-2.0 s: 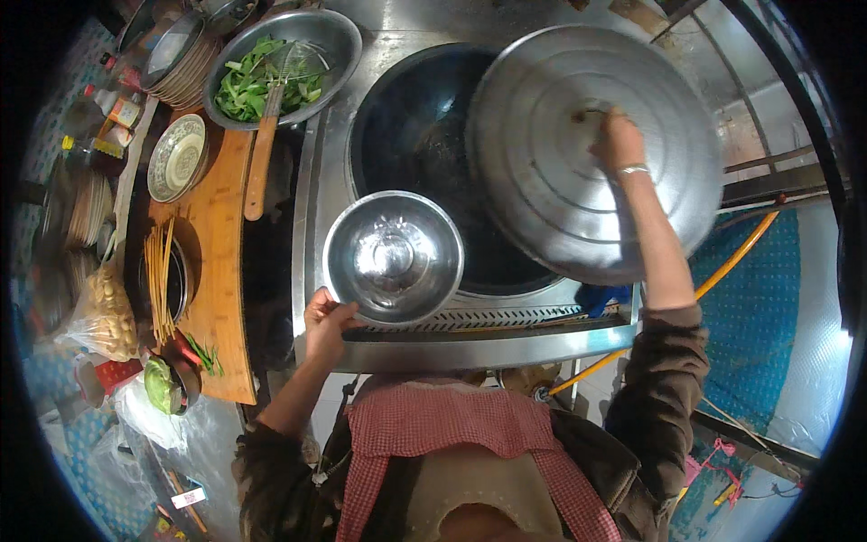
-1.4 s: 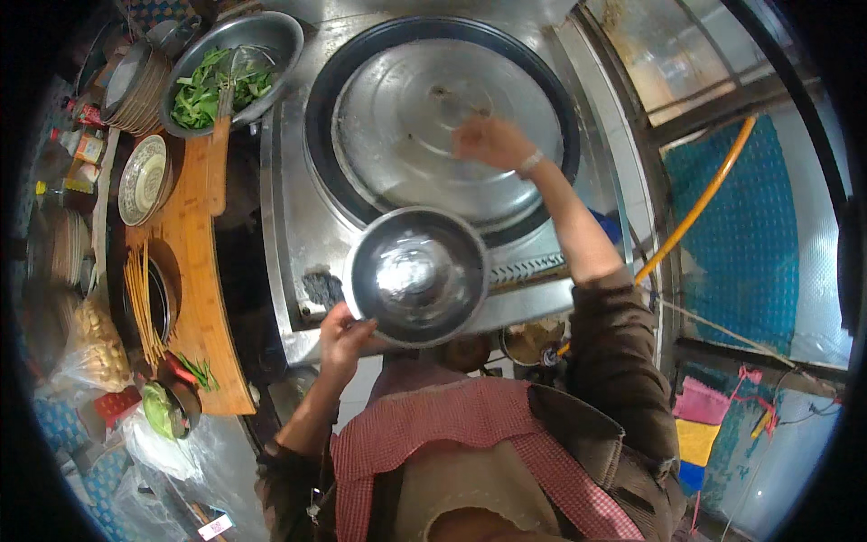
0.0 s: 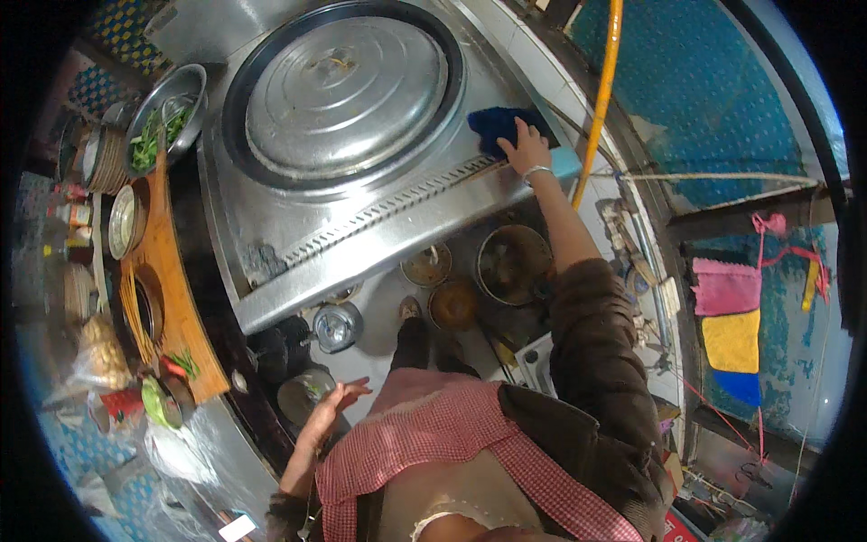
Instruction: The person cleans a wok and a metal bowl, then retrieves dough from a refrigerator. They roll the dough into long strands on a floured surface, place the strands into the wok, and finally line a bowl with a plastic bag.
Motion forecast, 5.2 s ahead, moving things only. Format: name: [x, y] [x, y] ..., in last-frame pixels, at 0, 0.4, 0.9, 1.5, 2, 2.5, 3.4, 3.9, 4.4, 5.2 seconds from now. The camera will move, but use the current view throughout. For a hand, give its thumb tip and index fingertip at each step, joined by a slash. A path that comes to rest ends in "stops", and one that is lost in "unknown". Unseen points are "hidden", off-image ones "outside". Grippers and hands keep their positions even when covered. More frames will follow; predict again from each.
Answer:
dark blue cloth: [504, 129] [484, 63] [518, 152] [442, 178] [489, 149] [482, 155] [482, 155] hidden hidden hidden
phone with a lit screen: [237, 528] [237, 528] [237, 528] [237, 528] [237, 528] [237, 528] [239, 529] [178, 516] [103, 388] [123, 478]
left hand: [338, 381]/[368, 388] [327, 378]/[341, 383] [333, 345]/[346, 346] [297, 317]/[290, 302] [313, 263]/[294, 247] [389, 474]/[378, 448] outside outside outside/[315, 539] [323, 522]/[318, 512]
right hand: [512, 144]/[517, 130] [483, 64]/[469, 54] [540, 158]/[539, 141] [475, 182]/[463, 166] [500, 143]/[500, 123] [407, 333]/[400, 329] [241, 509]/[231, 503] [175, 484]/[169, 483] [111, 367]/[107, 361] [247, 507]/[239, 510]

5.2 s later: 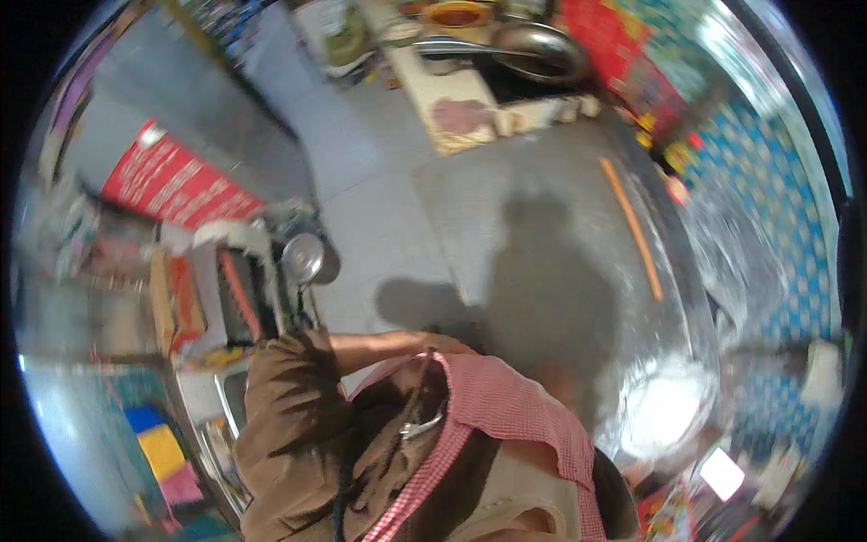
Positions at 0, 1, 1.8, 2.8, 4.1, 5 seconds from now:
grey refrigerator door: [251, 115] [251, 115] [211, 124] [270, 16] stops
left hand: [467, 366]/[483, 355] [222, 157]/[221, 165] [235, 158]/[218, 167] [191, 149]/[196, 146] [172, 139]/[170, 148] [150, 142]/[148, 142]
right hand: [585, 365]/[603, 352] [345, 218]/[344, 218] [299, 105]/[297, 107] [325, 68]/[330, 68] [183, 112]/[176, 118] [191, 115]/[183, 120]

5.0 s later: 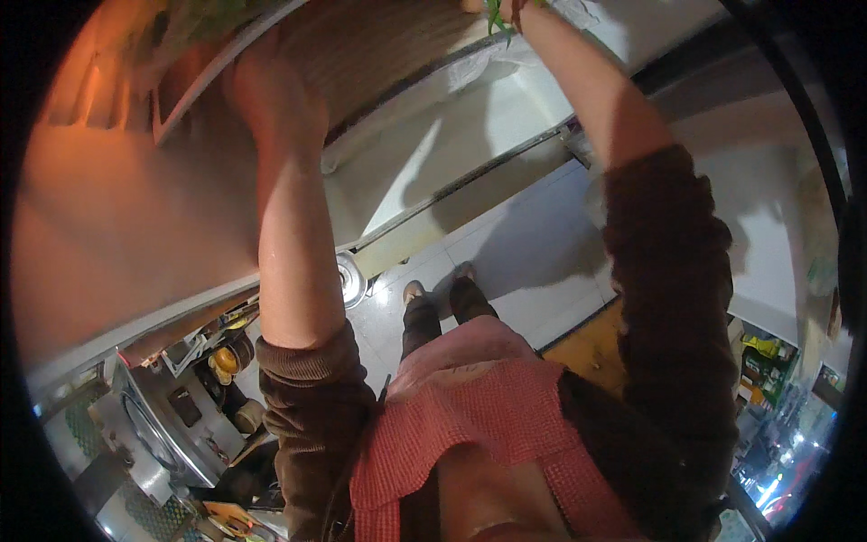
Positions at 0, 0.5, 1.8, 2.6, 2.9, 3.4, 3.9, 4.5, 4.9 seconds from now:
grey refrigerator door: [759, 224] [759, 224] [759, 224] [759, 224] [759, 224] [725, 172] [706, 162] hidden hidden
plastic bag with green print: hidden hidden [339, 19] [351, 88] [385, 87] [350, 120] hidden hidden hidden
dough strand: hidden hidden [329, 274] [269, 395] [271, 395] [264, 397] [238, 436] [268, 525] outside
dough strand: hidden hidden [322, 285] [266, 400] [267, 397] [262, 396] [243, 436] [276, 525] outside
dough strand: hidden hidden [314, 296] [261, 407] [262, 404] [258, 404] [240, 440] [282, 526] outside
left hand: [254, 22]/[257, 5] [279, 15]/outside [289, 274]/[331, 194] [255, 417]/[251, 351] [249, 411]/[247, 344] [247, 409]/[251, 332] [235, 446]/[233, 385] outside/[250, 536] outside
right hand: outside outside [388, 1]/[372, 1] [454, 91]/[447, 74] [517, 33]/[518, 39] [652, 267]/[655, 269] [561, 261]/[577, 244] [287, 495]/[292, 490] [299, 540]/[302, 535]

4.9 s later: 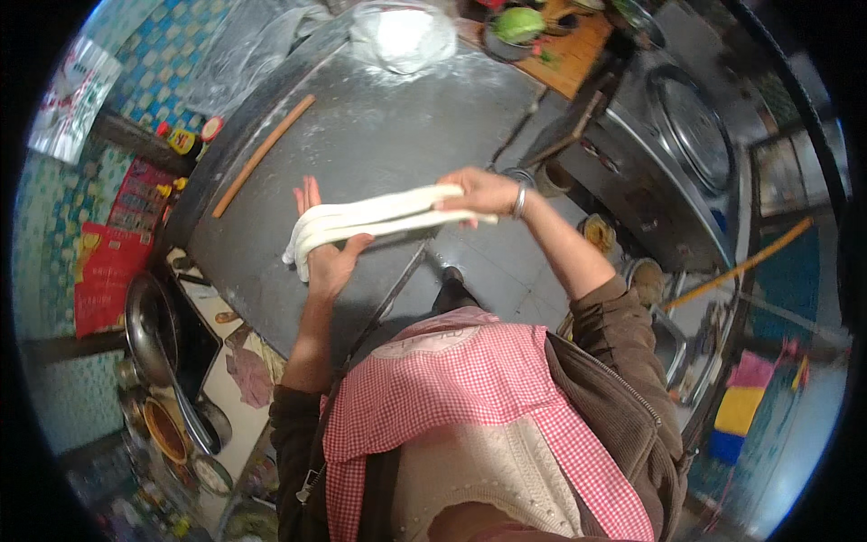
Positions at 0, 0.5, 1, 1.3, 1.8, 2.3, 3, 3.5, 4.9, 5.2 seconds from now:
wooden rolling pin: [260, 153] [260, 153] [274, 155] [280, 37] hidden hidden hidden hidden hidden hidden
dough strand: [379, 206] [353, 208] [375, 201] [376, 204] [366, 205] [334, 196] stops
dough strand: [382, 217] [368, 205] [381, 202] [384, 200] [382, 197] [380, 189] [364, 182] stops
dough strand: [386, 228] [376, 210] [389, 208] [393, 205] [390, 202] [389, 197] [395, 192] [435, 200] [378, 203] [382, 177]
left hand: [370, 234]/[330, 191] [347, 272]/[316, 249] [342, 275]/[337, 258] [345, 282]/[336, 266] [336, 274]/[328, 262] [352, 278]/[336, 259] [288, 261]/[264, 263] [436, 216]/[417, 190] [337, 247]/[300, 239] [385, 203]/[365, 161]
right hand: [435, 211]/[434, 208] [330, 148]/[324, 135] [298, 143]/[287, 141] [317, 23]/[304, 20] [393, 145]/[380, 144] [441, 138]/[429, 133] [417, 116]/[410, 97] [468, 180]/[450, 146] [351, 193]/[330, 168] [335, 194]/[317, 171]

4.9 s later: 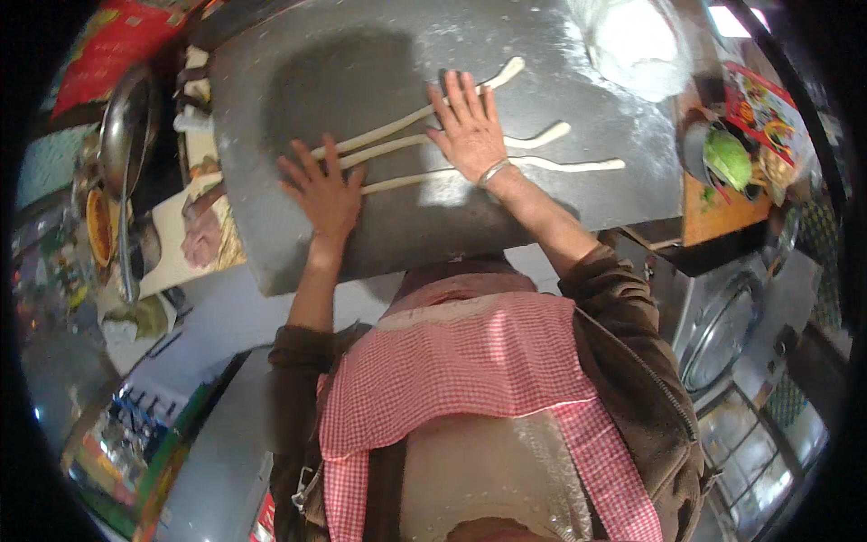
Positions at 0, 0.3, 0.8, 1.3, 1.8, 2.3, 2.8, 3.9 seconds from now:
dough strand: [447, 173] [475, 164] [492, 163] [503, 171] [495, 180] [492, 187] [473, 195] [495, 196]
left hand: [369, 175]/[338, 140] [454, 191]/[474, 139] [519, 169]/[532, 149] [551, 202]/[560, 180] [539, 178]/[554, 138] [533, 189]/[544, 154] [388, 192]/[371, 150] [277, 197]/[254, 175]
right hand: [430, 138]/[432, 93] [412, 130]/[415, 87] [422, 124]/[409, 85] [446, 139]/[427, 104] [570, 164]/[589, 126] [591, 167]/[610, 134] [438, 182]/[427, 140] [650, 113]/[662, 96]

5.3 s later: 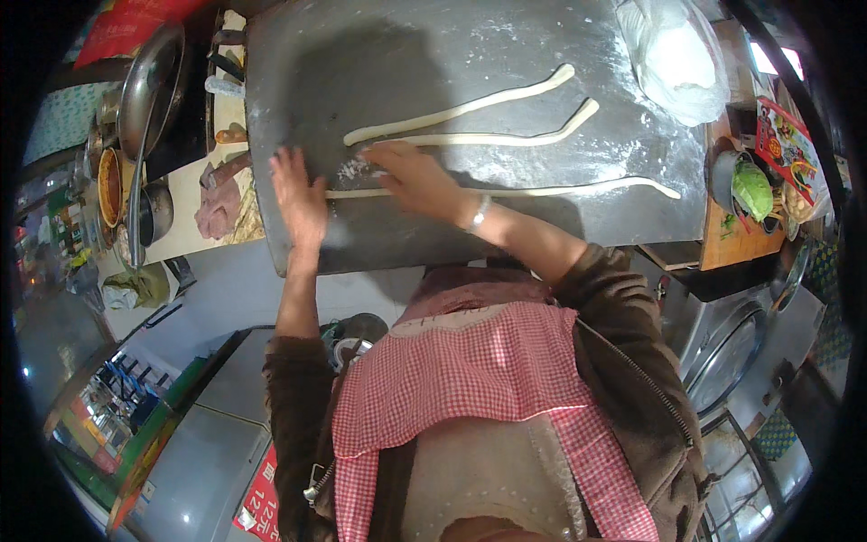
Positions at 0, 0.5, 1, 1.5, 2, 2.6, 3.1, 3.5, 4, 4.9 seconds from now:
dough strand: [481, 192] [509, 152] [528, 198] [565, 161] [542, 178] [544, 154] [537, 162] [527, 136] [553, 142] [545, 136]
left hand: [329, 184]/[308, 154] [332, 145]/[322, 112] [506, 214]/[506, 160] [600, 159]/[615, 122] [504, 140]/[500, 94] [358, 131]/[335, 98] [539, 175]/[551, 129] [514, 155]/[528, 114] [538, 182]/[565, 150] [521, 171]/[526, 134]
right hand: [385, 186]/[367, 158] [499, 153]/[506, 107] [638, 177]/[658, 151] [652, 175]/[674, 150] [615, 169]/[632, 134] [537, 140]/[547, 96] [632, 200]/[651, 168] [610, 149]/[635, 122] [636, 265]/[644, 258] [639, 309]/[636, 304]

